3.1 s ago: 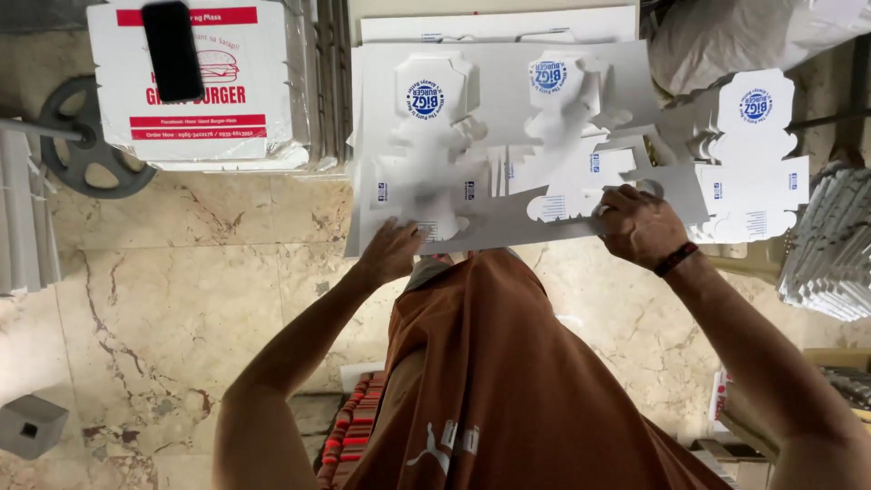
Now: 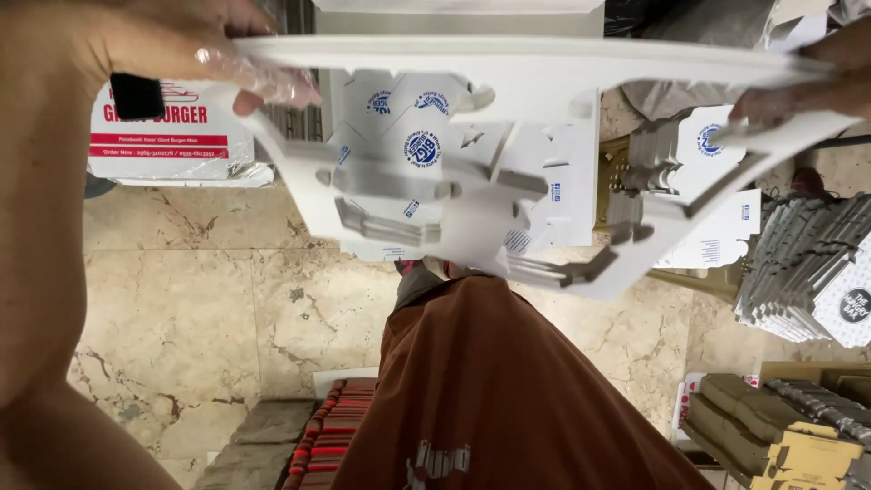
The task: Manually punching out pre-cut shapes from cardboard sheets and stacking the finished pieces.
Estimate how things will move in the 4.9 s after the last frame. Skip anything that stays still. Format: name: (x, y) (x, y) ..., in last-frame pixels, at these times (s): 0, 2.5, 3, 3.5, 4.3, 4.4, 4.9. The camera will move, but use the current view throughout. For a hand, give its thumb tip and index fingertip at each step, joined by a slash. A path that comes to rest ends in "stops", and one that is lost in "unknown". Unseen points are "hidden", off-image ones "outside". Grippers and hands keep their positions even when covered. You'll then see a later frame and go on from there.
white cardboard frames with cut-out holes: (510, 157) (589, 88) (493, 139) (454, 159) (451, 161) (456, 157) (462, 141)
left hand: (300, 98)/(300, 109) (359, 76)/(409, 59) unknown

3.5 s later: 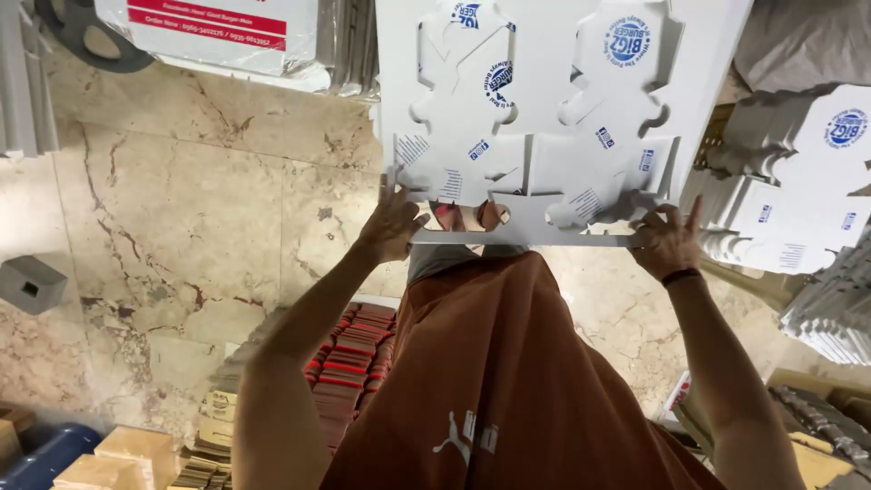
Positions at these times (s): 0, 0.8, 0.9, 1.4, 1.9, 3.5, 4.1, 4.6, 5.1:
white cardboard frames with cut-out holes: (531, 116) (516, 119) (523, 116) (526, 101) (549, 143) outside outside outside outside
bunch of white burger box blanks with blue logos: (497, 116) (497, 116) (497, 116) (497, 116) (497, 116) (497, 116) (497, 116) (497, 116) (514, 111)
left hand: (407, 242)/(427, 219) (402, 109)/(373, 83) (399, 109)/(381, 86) (399, 114)/(377, 82) (409, 154)/(358, 120) outside outside outside (415, 106)/(374, 64)
right hand: (637, 233)/(637, 226) (670, 116)/(705, 112) (657, 110)/(696, 101) (696, 111)/(734, 95) (801, 177)/outside outside outside outside (584, 178)/(626, 151)

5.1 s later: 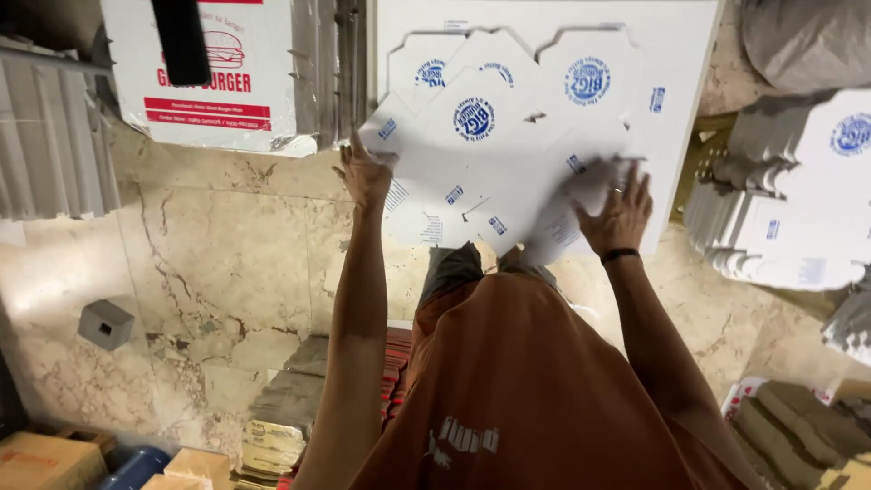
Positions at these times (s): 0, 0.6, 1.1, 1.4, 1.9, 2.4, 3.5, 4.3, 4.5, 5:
bunch of white burger box blanks with blue logos: (493, 150) (457, 150) (481, 166) (521, 173) (532, 163) (542, 163) (499, 167) (570, 153) (571, 154) (567, 206)
left hand: (396, 156)/(355, 124) (330, 159)/(332, 143) (359, 195)/(356, 181) (455, 214)/(455, 206) (474, 220)/(472, 216) (493, 218)/(493, 211) (428, 70)/(432, 33) (585, 63)/(604, 3) (593, 65)/(608, 19) (570, 102)/(569, 93)
right hand: (565, 210)/(606, 180) (546, 226)/(588, 206) (601, 235)/(646, 211) (616, 246)/(656, 226) (618, 229)/(645, 202) (644, 210)/(645, 202) (445, 242)/(444, 240) (594, 249)/(581, 274) (595, 248)/(569, 251) (598, 271)/(589, 257)

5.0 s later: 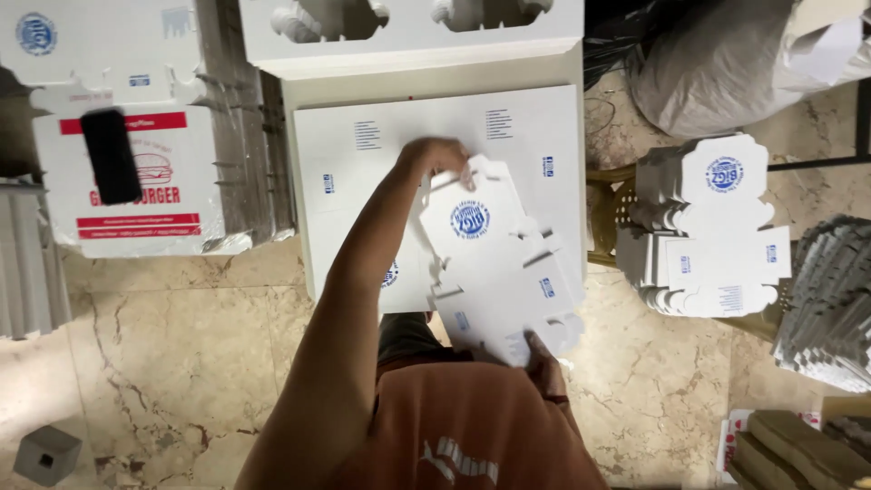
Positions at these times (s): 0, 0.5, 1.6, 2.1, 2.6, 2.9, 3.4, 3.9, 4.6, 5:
bunch of white burger box blanks with blue logos: (493, 269) (394, 233) (343, 268) (346, 255) (333, 245) (328, 253) (329, 262) (328, 269) (527, 315) outside
left hand: (468, 182)/(471, 173) (286, 225)/(280, 200) (294, 246)/(251, 207) (301, 230)/(272, 198) (295, 235)/(263, 198) (292, 231)/(252, 194) (291, 232)/(263, 197) (279, 226)/(269, 196) (370, 223)/(341, 180) (342, 294)/(305, 282)
right hand: (525, 329)/(519, 316) (474, 261)/(484, 230) (430, 292)/(489, 233) (476, 270)/(465, 248) (439, 272)/(459, 233) (453, 268)/(478, 233) (452, 265)/(482, 231) (459, 292)/(478, 277) (646, 351)/(615, 317) outside

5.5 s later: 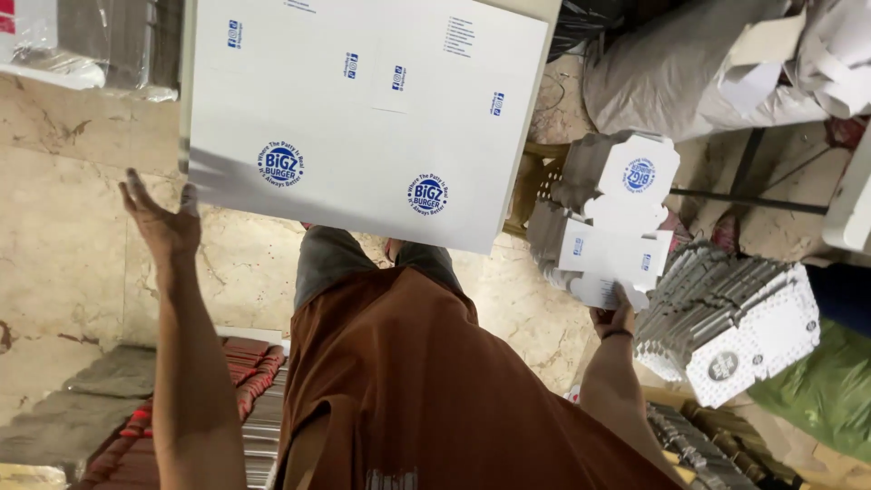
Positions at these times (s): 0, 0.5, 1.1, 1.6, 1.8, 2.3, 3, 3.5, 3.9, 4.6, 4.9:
stack of pre-cut white sheets with blue logos: (367, 102) (367, 102) (364, 106) (362, 108) (359, 104) (336, 134) (347, 15) outside outside (347, 141) (345, 137)
left hand: (189, 186)/(125, 168) (196, 205)/(162, 188) (213, 199)/(201, 179) (199, 196)/(199, 178) (204, 194)/(195, 183) (183, 211)/(196, 211) outside outside outside (191, 211)/(174, 184) (377, 216)/(366, 162)
right hand: (615, 282)/(611, 287) (600, 268)/(590, 289) (504, 240)/(509, 234) (491, 224)/(501, 229) (491, 225)/(502, 230) (477, 257)/(481, 265) (765, 60)/(725, 66) outside/(720, 1) outside (469, 265)/(476, 257) (459, 247)/(460, 243)

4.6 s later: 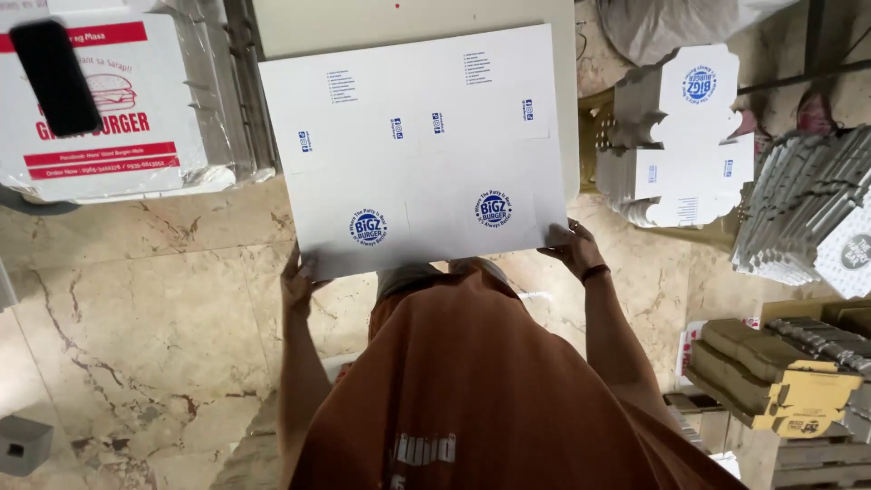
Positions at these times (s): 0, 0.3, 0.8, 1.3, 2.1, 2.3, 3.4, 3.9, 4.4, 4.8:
stack of pre-cut white sheets with blue logos: (419, 150) (417, 148) (416, 144) (414, 144) (410, 156) (416, 170) (421, 133) (422, 142) (424, 156) (426, 152)
left hand: (314, 253)/(293, 237) (462, 205)/(437, 162) (503, 195)/(509, 141) (525, 157)/(500, 108) (507, 173)/(501, 115) (507, 157)/(500, 114) (483, 198)/(493, 126) (431, 184)/(457, 129) (395, 234)/(414, 171) (394, 237)/(404, 183)
right hand: (555, 221)/(558, 213) (541, 208)/(539, 205) (545, 207)/(543, 220) (542, 176)/(537, 179) (526, 201)/(535, 204) (552, 193)/(537, 193) (477, 208)/(475, 221) (445, 223)/(442, 216) (428, 251)/(423, 273) (426, 247)/(438, 266)

